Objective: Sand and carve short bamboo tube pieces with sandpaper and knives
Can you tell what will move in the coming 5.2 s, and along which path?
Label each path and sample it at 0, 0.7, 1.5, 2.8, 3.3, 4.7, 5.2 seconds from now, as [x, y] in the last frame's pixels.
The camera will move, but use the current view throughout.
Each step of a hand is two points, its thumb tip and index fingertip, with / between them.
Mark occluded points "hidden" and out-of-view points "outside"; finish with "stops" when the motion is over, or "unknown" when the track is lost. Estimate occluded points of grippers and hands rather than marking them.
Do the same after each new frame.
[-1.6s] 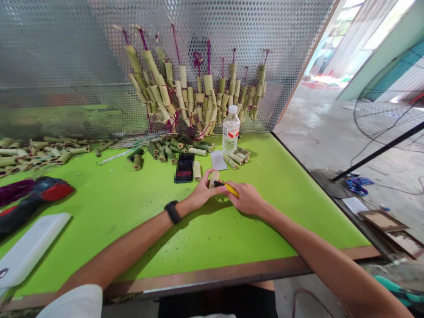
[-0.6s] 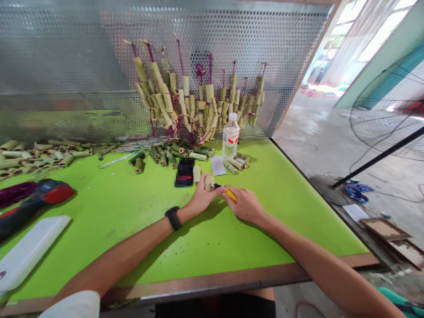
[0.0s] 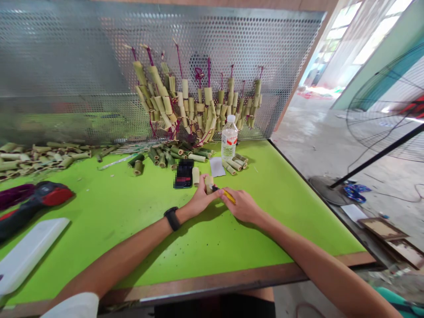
short pale bamboo tube: [209, 184] [208, 183] [207, 182] hidden [217, 192] [213, 184] [210, 181]
yellow utility knife: [227, 195] [226, 195] [225, 196] [233, 192] [235, 190] [236, 188] [230, 192]
right hand: [220, 195]/[218, 198] [218, 195]/[216, 196] [217, 195]/[217, 198] [225, 195]/[228, 196] [226, 193]/[229, 191] [228, 189]/[231, 192] [225, 192]/[227, 196]

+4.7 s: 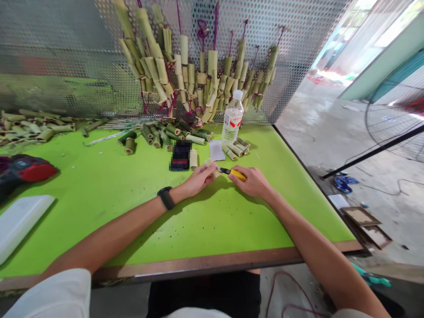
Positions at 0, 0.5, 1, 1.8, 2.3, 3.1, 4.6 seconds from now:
yellow utility knife: [236, 174] [230, 177] [224, 181] [225, 181] [230, 178] stops
left hand: [219, 163]/[217, 170] [220, 175]/[214, 158] [227, 175]/[209, 159] [225, 171]/[208, 160] [228, 176]/[215, 162] [229, 177]/[215, 164] [229, 176]/[217, 166]
right hand: [228, 174]/[230, 178] [224, 177]/[226, 182] [217, 181]/[218, 184] [215, 180]/[216, 181] [222, 178]/[223, 182] [221, 180]/[224, 186] [221, 179]/[224, 185]

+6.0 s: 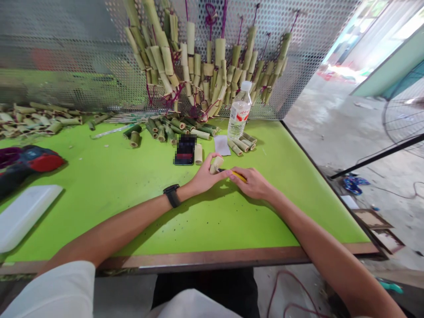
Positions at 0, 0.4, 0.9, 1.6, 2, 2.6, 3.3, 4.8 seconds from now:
yellow utility knife: [237, 175] [236, 175] [236, 173] [237, 174] [237, 175] [238, 176] [236, 174] [245, 164]
left hand: [235, 173]/[222, 160] [233, 172]/[221, 160] [234, 169]/[219, 156] [234, 172]/[223, 159] [234, 173]/[224, 160] [236, 173]/[224, 160] [234, 171]/[223, 160] [226, 168]/[222, 159]
right hand: [227, 175]/[229, 181] [226, 174]/[228, 180] [227, 172]/[229, 177] [228, 174]/[232, 181] [229, 174]/[235, 183] [229, 174]/[234, 182] [227, 174]/[229, 181] [236, 161]/[238, 165]

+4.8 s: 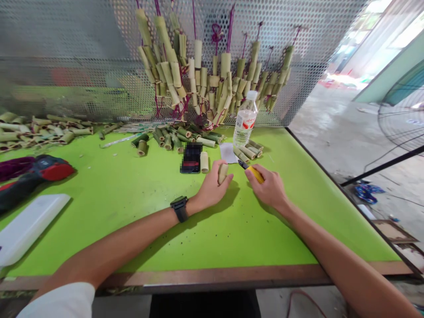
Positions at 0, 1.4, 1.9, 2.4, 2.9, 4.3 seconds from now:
yellow utility knife: [253, 171] [252, 173] [246, 179] [248, 179] [247, 180] [250, 175]
left hand: [234, 176]/[229, 167] [238, 189]/[242, 185] [241, 190]/[228, 168] [243, 182]/[228, 168] [242, 176]/[227, 172] [236, 180]/[226, 173]
right hand: [245, 168]/[245, 172] [242, 171]/[243, 173] [238, 178]/[238, 181] [240, 178]/[242, 184] [239, 179]/[240, 185] [243, 172]/[244, 177]

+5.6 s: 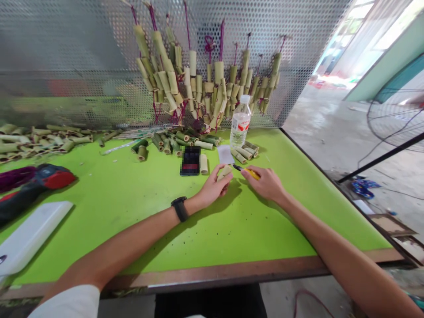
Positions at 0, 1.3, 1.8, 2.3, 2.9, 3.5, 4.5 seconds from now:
yellow utility knife: [250, 173] [245, 182] stops
right hand: [242, 169]/[243, 174] [235, 182]/[240, 191] [233, 182]/[238, 190] [234, 180]/[239, 186] [231, 182]/[236, 193] [233, 183]/[239, 192] [231, 181]/[238, 190]

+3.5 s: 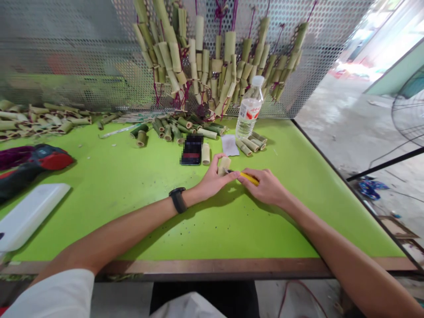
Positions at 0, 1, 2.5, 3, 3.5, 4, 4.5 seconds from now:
yellow utility knife: [246, 177] [245, 175] [247, 177] [246, 177] [247, 177] [247, 177] [255, 167]
right hand: [236, 176]/[242, 186] [235, 174]/[240, 183] [236, 176]/[242, 188] [236, 176]/[242, 187] [235, 177]/[245, 188] [236, 176]/[244, 187] [244, 167]/[247, 172]

